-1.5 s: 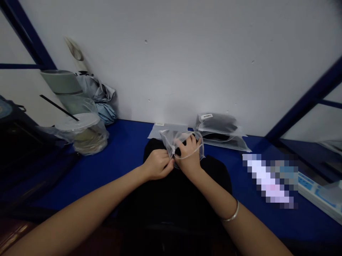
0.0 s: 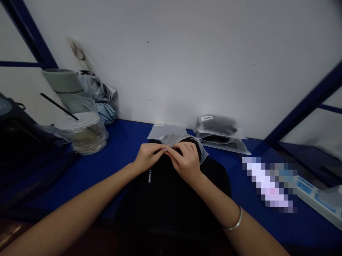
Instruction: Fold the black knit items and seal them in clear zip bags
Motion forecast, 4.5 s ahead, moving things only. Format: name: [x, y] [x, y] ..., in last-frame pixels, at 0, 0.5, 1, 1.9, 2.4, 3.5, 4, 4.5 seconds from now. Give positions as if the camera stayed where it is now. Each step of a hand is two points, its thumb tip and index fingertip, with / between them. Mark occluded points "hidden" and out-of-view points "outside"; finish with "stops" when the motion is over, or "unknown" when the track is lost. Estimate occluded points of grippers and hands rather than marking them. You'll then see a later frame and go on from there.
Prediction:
clear zip bag: [184, 143] [183, 142] [170, 140] [170, 146] [168, 147] [180, 129] [225, 118] [226, 117]
folded black knit item: [185, 144] [183, 144] [170, 139] [171, 147] [169, 147] [181, 135] [222, 122] [223, 121]
left hand: [166, 149]/[168, 149] [162, 146]/[167, 147] [154, 135]/[154, 135] [166, 150]/[167, 152] [173, 153]/[177, 149] [167, 161]/[176, 158] [171, 159]/[182, 155] [172, 159]/[182, 156]
right hand: [170, 152]/[165, 148] [176, 148]/[171, 146] [187, 142]/[182, 141] [186, 147]/[181, 146] [182, 151]/[177, 152] [202, 142]/[193, 129] [227, 135]/[234, 120] [227, 134]/[230, 122]

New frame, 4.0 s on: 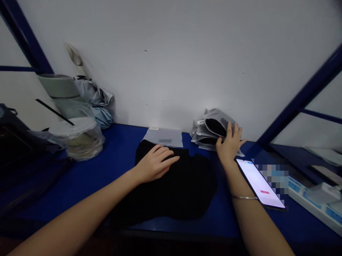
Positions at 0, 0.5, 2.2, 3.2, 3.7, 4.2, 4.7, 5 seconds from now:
black knit garment: [170, 185] [170, 185] [175, 155] [179, 156] [168, 159] [169, 158] [162, 159] [161, 157]
left hand: [169, 162]/[179, 158] [170, 163]/[179, 159] [146, 133]/[156, 145] [170, 162]/[174, 157] [166, 146]/[169, 143] [165, 159]/[172, 161] [163, 144]/[174, 161] [162, 144]/[160, 144]
right hand: [221, 138]/[227, 124] [222, 137]/[225, 126] [196, 150]/[195, 155] [202, 144]/[204, 147] [177, 149]/[176, 152] [182, 154]/[194, 164] [163, 178]/[164, 148] [165, 175]/[158, 151]

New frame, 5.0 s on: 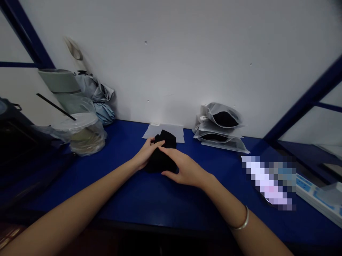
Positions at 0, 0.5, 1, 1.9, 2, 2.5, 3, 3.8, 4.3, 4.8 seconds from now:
black knit garment: [161, 153] [164, 161] [175, 144] [178, 144] [164, 155] [165, 151] [168, 149] [172, 145] [176, 142] [169, 144]
clear zip bag with label: [164, 131] [164, 131] [164, 131] [152, 138] [159, 134] [171, 133] [173, 148] [172, 142] [172, 142] [168, 143]
left hand: [163, 140]/[161, 139] [164, 149]/[167, 140] [156, 143]/[155, 136] [154, 146]/[161, 146] [157, 147]/[162, 144] [161, 149]/[168, 131] [161, 160]/[183, 149] [158, 143]/[167, 140] [161, 147]/[166, 142] [162, 147]/[168, 145]
right hand: [165, 171]/[159, 146] [180, 158]/[163, 145] [184, 150]/[179, 136] [187, 147]/[187, 134] [175, 158]/[165, 153] [176, 151]/[167, 140] unknown

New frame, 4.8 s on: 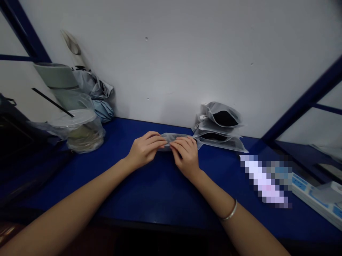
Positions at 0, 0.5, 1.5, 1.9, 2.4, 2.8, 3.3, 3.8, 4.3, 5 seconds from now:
left hand: [162, 145]/[168, 144] [165, 146]/[168, 145] [162, 142]/[163, 141] [159, 140]/[158, 142] [165, 147]/[169, 145] [164, 146]/[165, 149] [166, 146]/[168, 144] [166, 147]/[169, 146] [158, 140]/[159, 143] [164, 145]/[169, 144]

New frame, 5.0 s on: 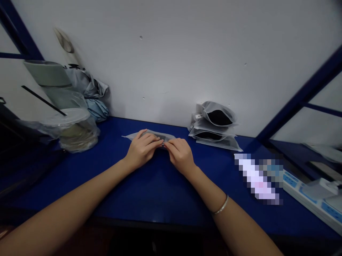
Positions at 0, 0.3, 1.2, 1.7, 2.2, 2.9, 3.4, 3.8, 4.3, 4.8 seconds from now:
black knit garment: [158, 140] [157, 140] [156, 140] [154, 140] [157, 141] [161, 139] [162, 140] [164, 138] [162, 135] [162, 134]
clear zip bag with label: [157, 139] [155, 139] [154, 139] [152, 140] [156, 139] [159, 139] [161, 139] [163, 138] [161, 135] [161, 133]
left hand: [158, 144]/[163, 143] [157, 143]/[161, 145] [158, 144]/[162, 144] [158, 143]/[160, 143] [156, 141]/[157, 141] [156, 141]/[159, 140] [157, 141]/[156, 141] [159, 144]/[155, 145] [164, 147]/[164, 151] [164, 144]/[164, 147]
right hand: [167, 146]/[164, 144] [166, 146]/[164, 146] [168, 146]/[165, 147] [168, 146]/[166, 147] [168, 146]/[167, 145] [173, 143]/[170, 144] [173, 143]/[170, 143] [178, 138]/[179, 142] [165, 144]/[165, 152] [168, 144]/[165, 147]

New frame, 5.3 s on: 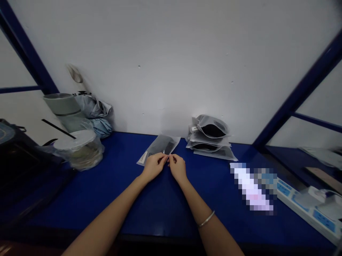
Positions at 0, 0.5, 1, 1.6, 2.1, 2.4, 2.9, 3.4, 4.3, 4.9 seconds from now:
left hand: [167, 156]/[170, 159] [167, 158]/[170, 158] [166, 159]/[169, 156] [166, 161]/[171, 155] [165, 159]/[170, 151] [164, 157]/[169, 152] [163, 156]/[168, 148] [166, 156]/[169, 152] [165, 154]/[166, 153] [168, 156]/[170, 155]
right hand: [170, 155]/[166, 159] [169, 155]/[167, 159] [167, 157]/[167, 159] [168, 157]/[168, 158] [166, 159]/[165, 151] [170, 157]/[169, 148] [164, 160]/[164, 149] [166, 158]/[165, 151] [167, 156]/[163, 158] [169, 154]/[168, 154]

